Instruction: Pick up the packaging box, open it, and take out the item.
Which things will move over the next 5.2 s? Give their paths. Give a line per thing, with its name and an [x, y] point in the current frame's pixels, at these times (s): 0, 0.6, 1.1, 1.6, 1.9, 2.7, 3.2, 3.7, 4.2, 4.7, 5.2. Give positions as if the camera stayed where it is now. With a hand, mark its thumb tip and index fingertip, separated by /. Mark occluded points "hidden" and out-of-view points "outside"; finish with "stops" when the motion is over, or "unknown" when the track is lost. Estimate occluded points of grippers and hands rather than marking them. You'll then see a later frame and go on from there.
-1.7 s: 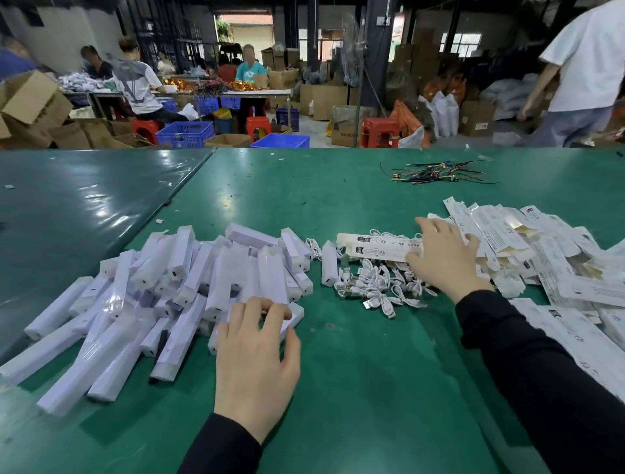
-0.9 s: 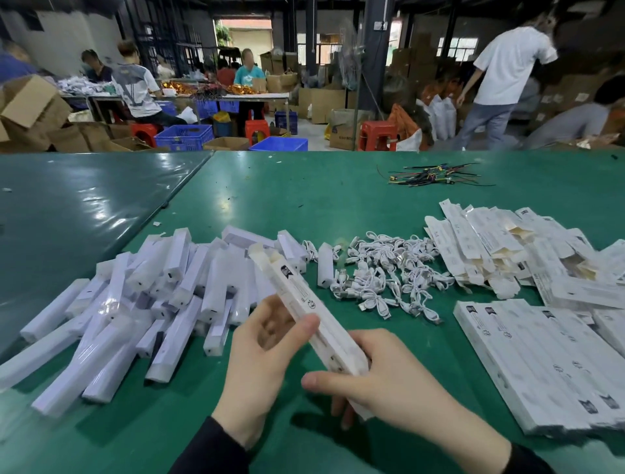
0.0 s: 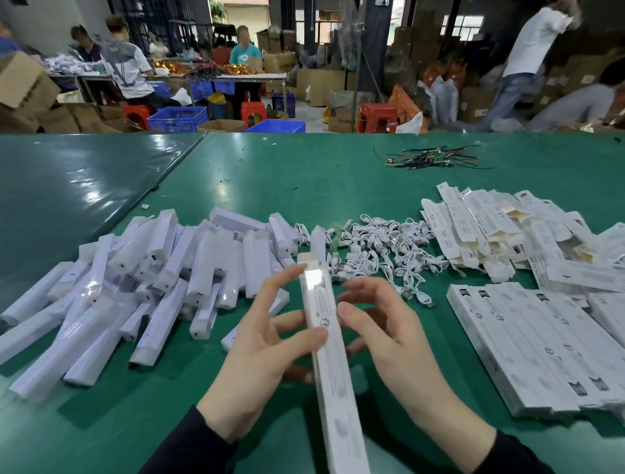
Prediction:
long white printed packaging box: [332, 371] [340, 387] [341, 391] [339, 401] [338, 400] [293, 402] [284, 283] [284, 330] [269, 329] [257, 301] [260, 349]
white bar lamp: [254, 321] [254, 321] [254, 321] [254, 321] [254, 321] [254, 321] [254, 321] [261, 317] [266, 315] [269, 313] [323, 328]
coiled white USB cable: hidden hidden hidden hidden hidden hidden hidden [382, 292] [359, 298] [372, 297] [376, 299]
left hand: [335, 335]/[312, 266] [341, 352]/[332, 300] [346, 355]/[346, 312] [351, 354]/[353, 328] [350, 353]/[330, 327] [332, 334]/[321, 284] [259, 278]/[281, 280] [304, 306]/[308, 298] [297, 304]/[287, 305] [260, 325]/[235, 310] [313, 344]/[291, 330]
right hand: [336, 308]/[335, 301] [333, 325]/[331, 304] [337, 319]/[340, 311] [343, 300]/[326, 308] [341, 307]/[328, 307] [341, 312]/[326, 313] [319, 341]/[306, 323] [364, 307]/[356, 308] [380, 308]/[363, 303] [401, 298]/[385, 293] [375, 291]/[350, 268]

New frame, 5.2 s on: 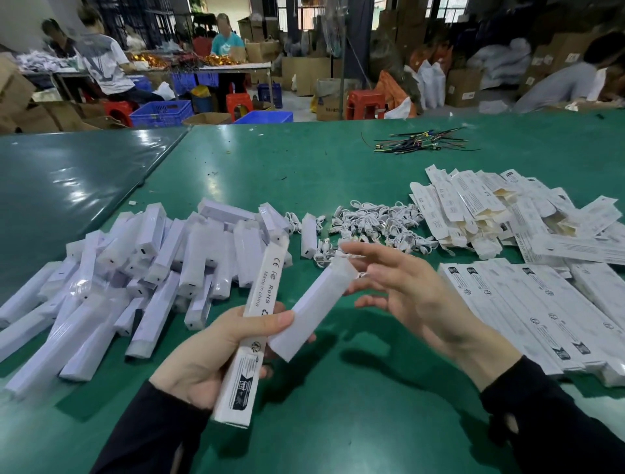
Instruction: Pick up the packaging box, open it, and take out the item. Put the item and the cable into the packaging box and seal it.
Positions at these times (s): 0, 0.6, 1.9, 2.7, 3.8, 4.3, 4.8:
long white printed packaging box: [254, 334] [295, 291] [303, 360] [314, 369] [335, 373] [328, 366] [303, 383]
white bar lamp: [312, 308] [378, 238] [386, 236] [388, 252] [401, 263] [397, 247] [372, 249]
left hand: [305, 326]/[284, 315] [303, 309]/[295, 282] [326, 368]/[333, 306] [354, 361]/[339, 337] [357, 365]/[374, 313] [349, 351]/[372, 322] [334, 308]/[345, 289]
right hand: [364, 272]/[339, 251] [419, 219]/[395, 223] [420, 220]/[400, 227] [410, 227]/[401, 230] [410, 221]/[400, 233] [418, 213]/[394, 217] [393, 232]/[378, 230]

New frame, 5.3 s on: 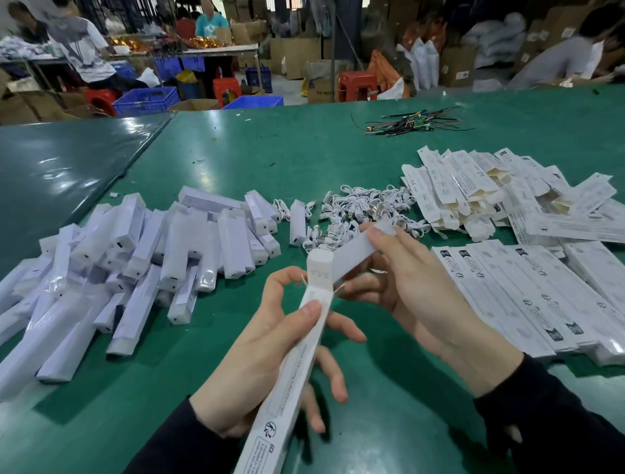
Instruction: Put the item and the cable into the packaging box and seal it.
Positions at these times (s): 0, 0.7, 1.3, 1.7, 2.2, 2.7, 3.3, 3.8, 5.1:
long white printed packaging box: [291, 376] [294, 388] [280, 386] [282, 391] [275, 381] [261, 378] [264, 384] [262, 384] [273, 394]
coiled white USB cable: [349, 266] [349, 266] [349, 266] [349, 266] [347, 266] [320, 292] [312, 334] [312, 303] [318, 286]
left hand: [322, 305]/[322, 282] [336, 323]/[330, 308] [325, 316]/[325, 281] [330, 325]/[327, 290] [323, 322]/[318, 311] [292, 301]/[287, 297] [312, 328]/[297, 305] [289, 304]/[298, 292] [307, 296]/[324, 347]
right hand: [365, 228]/[352, 233] [359, 240]/[344, 224] [325, 279]/[300, 285] [334, 281]/[300, 308] [360, 260]/[353, 258] [330, 287]/[329, 285] [318, 316]/[307, 309] [310, 322]/[306, 286] [323, 302]/[324, 272]

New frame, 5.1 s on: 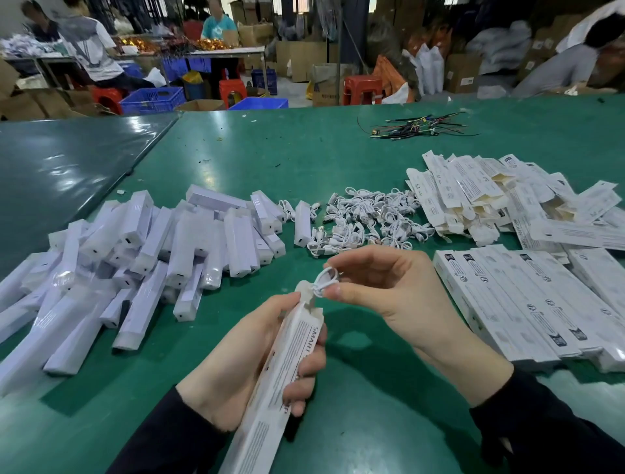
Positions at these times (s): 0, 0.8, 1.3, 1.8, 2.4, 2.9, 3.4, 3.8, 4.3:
long white printed packaging box: [276, 389] [280, 397] [278, 400] [279, 399] [277, 391] [279, 395] [284, 401] stops
coiled white USB cable: [324, 281] [310, 295] [303, 311] hidden hidden hidden hidden hidden hidden
left hand: [312, 293]/[328, 344] [305, 308]/[336, 352] [302, 302]/[333, 347] [308, 305]/[335, 346] [293, 286]/[336, 321] [302, 317]/[302, 359] [315, 319]/[333, 337] [323, 391]/[358, 317] [320, 401]/[361, 325]
right hand: [328, 299]/[329, 270] [321, 301]/[315, 280] [306, 316]/[300, 302] [298, 320]/[304, 327] [307, 294]/[297, 308] [301, 321]/[299, 323] [310, 297]/[298, 307] [303, 319]/[295, 313] [302, 320]/[294, 317]

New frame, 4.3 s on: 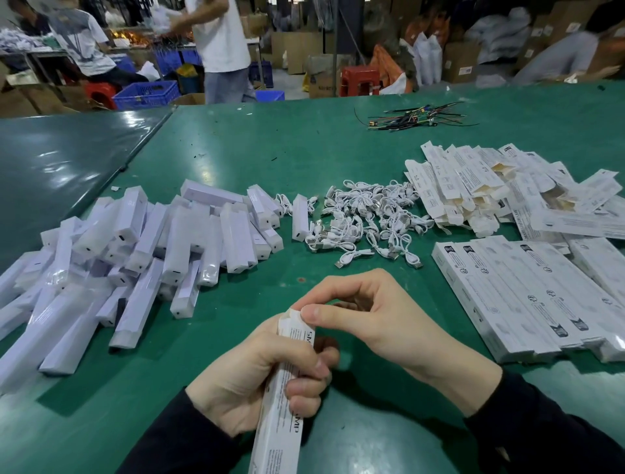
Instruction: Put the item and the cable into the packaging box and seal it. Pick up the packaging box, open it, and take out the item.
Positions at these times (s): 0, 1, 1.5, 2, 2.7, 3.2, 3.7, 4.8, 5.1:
long white printed packaging box: [283, 396] [271, 394] [516, 255] [487, 276] stops
long white printed packaging box: hidden hidden hidden hidden hidden hidden [437, 157] [335, 223] [277, 284]
left hand: [322, 397]/[362, 320] [297, 267]/[335, 309] [245, 272]/[256, 279] [255, 276]/[258, 277] [236, 277]/[244, 260] [255, 284]/[252, 259] [264, 288]/[265, 263] [305, 282]/[297, 259] [278, 270]/[289, 254]
right hand: [303, 315]/[295, 313] [291, 347]/[281, 307] [536, 295]/[549, 256] [490, 312]/[469, 279] [375, 252]/[382, 219] [437, 188]/[437, 155] [448, 183]/[430, 180] [332, 267]/[330, 246] [283, 326]/[270, 309]

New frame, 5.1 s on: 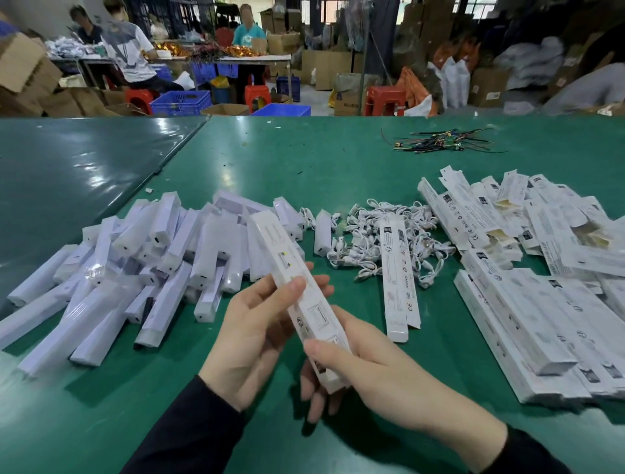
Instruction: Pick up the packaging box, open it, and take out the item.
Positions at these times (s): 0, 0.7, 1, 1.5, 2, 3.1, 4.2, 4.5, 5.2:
long white printed packaging box: [301, 298] [307, 293] [295, 353] [325, 365] [334, 377] [343, 395] [274, 315] [304, 268] [282, 295]
flattened white packaging box: [398, 276] [398, 276] [398, 276] [398, 276] [398, 276] [398, 276] [398, 276] [398, 276] [397, 263]
left hand: [303, 285]/[313, 268] [317, 293]/[309, 264] [312, 293]/[326, 289] [351, 310]/[327, 275] [350, 324]/[345, 280] [355, 328]/[335, 299] [265, 261]/[325, 277] [268, 265]/[283, 243] [292, 279]/[292, 267]
right hand: [305, 341]/[291, 322] [304, 357]/[342, 325] [329, 311]/[335, 299] [338, 295]/[337, 263] [342, 297]/[339, 282] [347, 294]/[331, 294] [366, 278]/[355, 272] [340, 292]/[332, 310] [365, 300]/[356, 282]

